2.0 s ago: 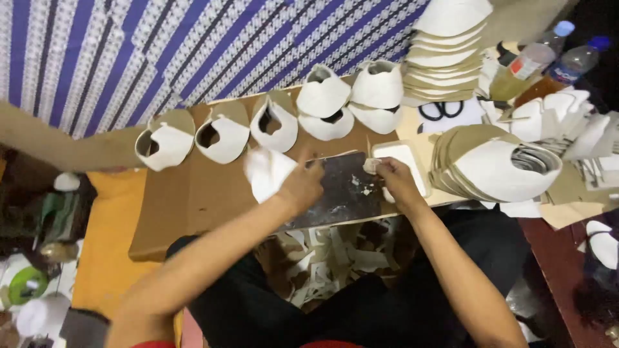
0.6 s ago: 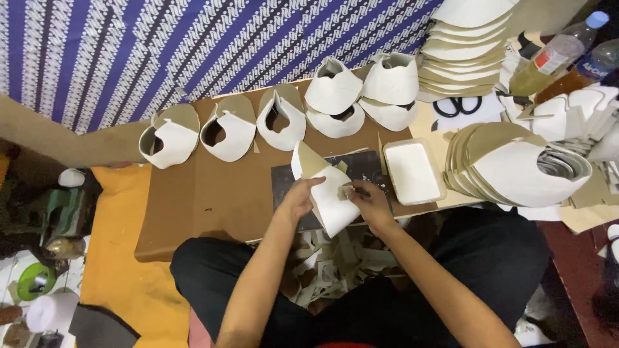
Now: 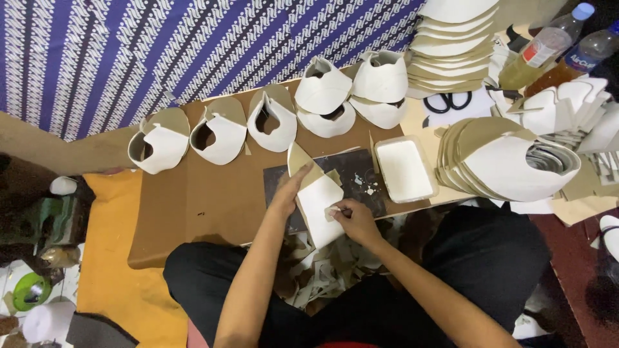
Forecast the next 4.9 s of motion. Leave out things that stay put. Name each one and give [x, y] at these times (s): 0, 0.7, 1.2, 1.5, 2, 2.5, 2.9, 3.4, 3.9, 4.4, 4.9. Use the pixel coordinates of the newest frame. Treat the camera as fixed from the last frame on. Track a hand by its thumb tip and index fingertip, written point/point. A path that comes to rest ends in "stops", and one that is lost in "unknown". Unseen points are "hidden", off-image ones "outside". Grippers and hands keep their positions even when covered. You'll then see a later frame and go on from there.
white and tan shoe upper: [317, 195] [317, 194] [320, 192] [318, 186] [318, 186] [316, 183] [317, 184] [321, 181] stops
small glue sponge: [332, 213] [333, 214] [330, 208] [331, 202] [336, 168] [406, 152] [400, 158] [415, 171] [421, 186] [347, 177] [319, 167]
left hand: [312, 163]/[301, 170] [305, 155]/[297, 157] [303, 161]/[303, 139] [323, 179]/[318, 158] [331, 185]/[328, 175] [340, 201]/[324, 176] [315, 193]/[282, 179] [320, 190]/[304, 177] [320, 185]/[324, 174] [332, 213]/[317, 176] [332, 214]/[315, 178]
right hand: [333, 214]/[334, 208] [334, 214]/[333, 209] [330, 206]/[332, 203] [330, 200]/[333, 195] [336, 166]/[339, 163] [407, 154]/[404, 145] [405, 160]/[403, 156] [418, 175]/[417, 171] [428, 191]/[426, 185] [349, 178]/[347, 171] [320, 160]/[320, 165]

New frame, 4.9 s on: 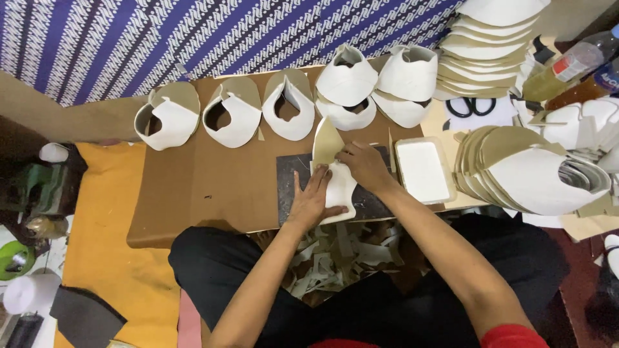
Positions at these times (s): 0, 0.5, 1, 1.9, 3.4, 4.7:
small glue sponge: [338, 161] [346, 161] [346, 165] [343, 165] [374, 182] [332, 168]
left hand: [346, 210]/[330, 172] [342, 210]/[335, 175] [344, 209]/[335, 174] [346, 207]/[333, 172] [337, 211]/[328, 176] [329, 211]/[317, 161]
right hand: [340, 155]/[339, 160] [347, 162]/[347, 162] [350, 163]/[345, 162] [345, 161]/[344, 167] [383, 188]/[377, 184] [330, 169]/[335, 165]

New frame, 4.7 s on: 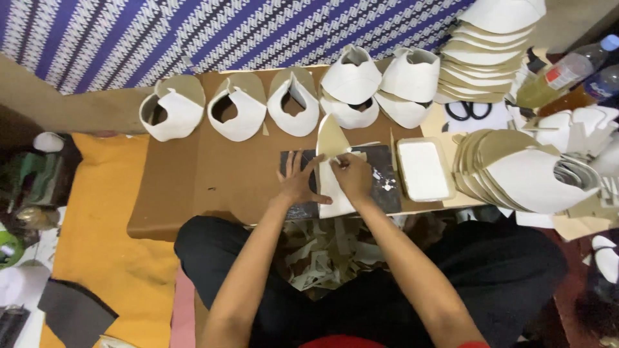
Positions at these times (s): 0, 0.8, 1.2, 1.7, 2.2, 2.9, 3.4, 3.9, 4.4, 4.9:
small glue sponge: [336, 162] [324, 169] [324, 177] [339, 188] [352, 212] [360, 194] [354, 214] [362, 205] [349, 205] [338, 196]
right hand: [334, 163]/[338, 160] [329, 172]/[323, 175] [328, 176]/[320, 180] [346, 184]/[337, 189] [356, 212]/[350, 210] [358, 197]/[358, 194] [359, 211]/[354, 214] [366, 208]/[362, 205] [352, 205]/[349, 203] [342, 193]/[337, 195]

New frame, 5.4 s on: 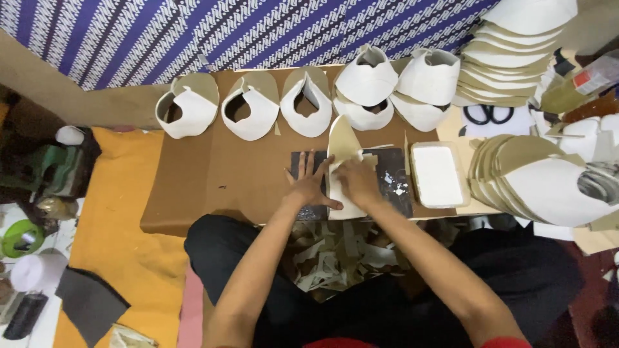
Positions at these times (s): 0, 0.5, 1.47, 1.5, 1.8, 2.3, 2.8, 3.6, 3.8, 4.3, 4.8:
white and tan shoe upper: [344, 167] [346, 169] [350, 170] [350, 169] [350, 167] [351, 167] [351, 169] [353, 172] [352, 166] [328, 175] [334, 179]
small glue sponge: [336, 173] [332, 163] [368, 192] [368, 188] [362, 203] [371, 207] [369, 212] [395, 203] [380, 212] [368, 209] [385, 203]
left hand: [342, 209]/[331, 157] [342, 206]/[329, 159] [344, 209]/[333, 158] [344, 209]/[333, 158] [343, 207]/[333, 156] [343, 206]/[334, 155] [345, 208]/[334, 155] [343, 190]/[337, 190] [342, 180]/[334, 181] [354, 180]/[354, 167] [372, 185]/[350, 163]
right hand: [340, 176]/[335, 177] [333, 167]/[334, 162] [375, 188]/[368, 189] [375, 189]/[369, 189] [369, 202]/[361, 203] [374, 208]/[370, 206] [368, 213]/[372, 211] [397, 207]/[398, 199] [381, 213]/[381, 205] [369, 214]/[369, 202] [386, 206]/[391, 196]

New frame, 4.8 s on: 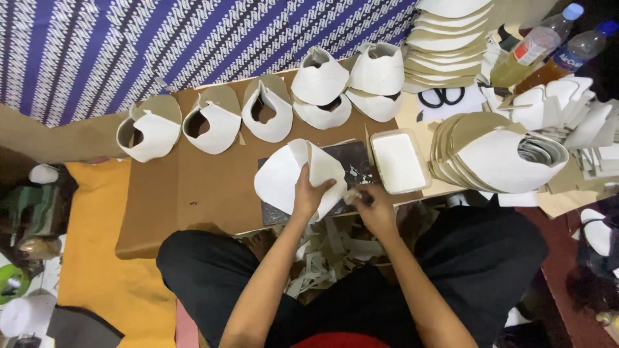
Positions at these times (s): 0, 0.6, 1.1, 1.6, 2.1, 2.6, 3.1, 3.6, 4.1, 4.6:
white and tan shoe upper: [300, 180] [301, 182] [300, 183] [299, 180] [299, 178] [299, 179] [298, 180] [299, 183] [300, 196] [311, 191]
small glue sponge: [352, 196] [358, 165] [396, 161] [399, 182] [340, 181] [340, 203] [337, 188] [352, 166] [325, 195] [331, 192]
left hand: [336, 180]/[313, 163] [330, 177]/[314, 172] [331, 181]/[313, 168] [326, 173]/[318, 173] [327, 173]/[320, 172] [326, 171]/[318, 173] [325, 172]/[317, 172] [318, 169]/[310, 169] [288, 171]/[294, 167] [316, 172]/[295, 163]
right hand: [353, 199]/[357, 189] [361, 170]/[358, 162] [398, 166]/[398, 161] [402, 189]/[403, 182] [342, 182]/[338, 177] [344, 198]/[336, 200] [339, 188]/[337, 185] [352, 171]/[355, 163] [328, 196]/[323, 186] [332, 193]/[334, 187]

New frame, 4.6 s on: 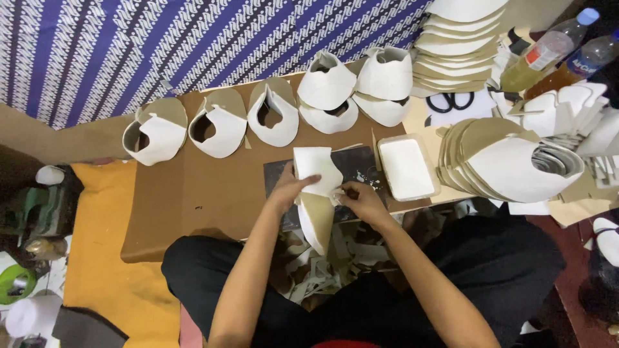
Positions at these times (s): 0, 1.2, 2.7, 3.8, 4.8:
small glue sponge: [337, 196] [351, 189] [365, 181] [333, 202] [313, 193]
left hand: [321, 176]/[300, 166] [323, 184]/[324, 170] [326, 215]/[311, 169] [322, 216]/[308, 169] [321, 215]/[302, 169]
right hand: [337, 198]/[339, 191] [358, 190]/[353, 180] [369, 185]/[369, 175] [334, 205]/[330, 196] [316, 196]/[311, 192]

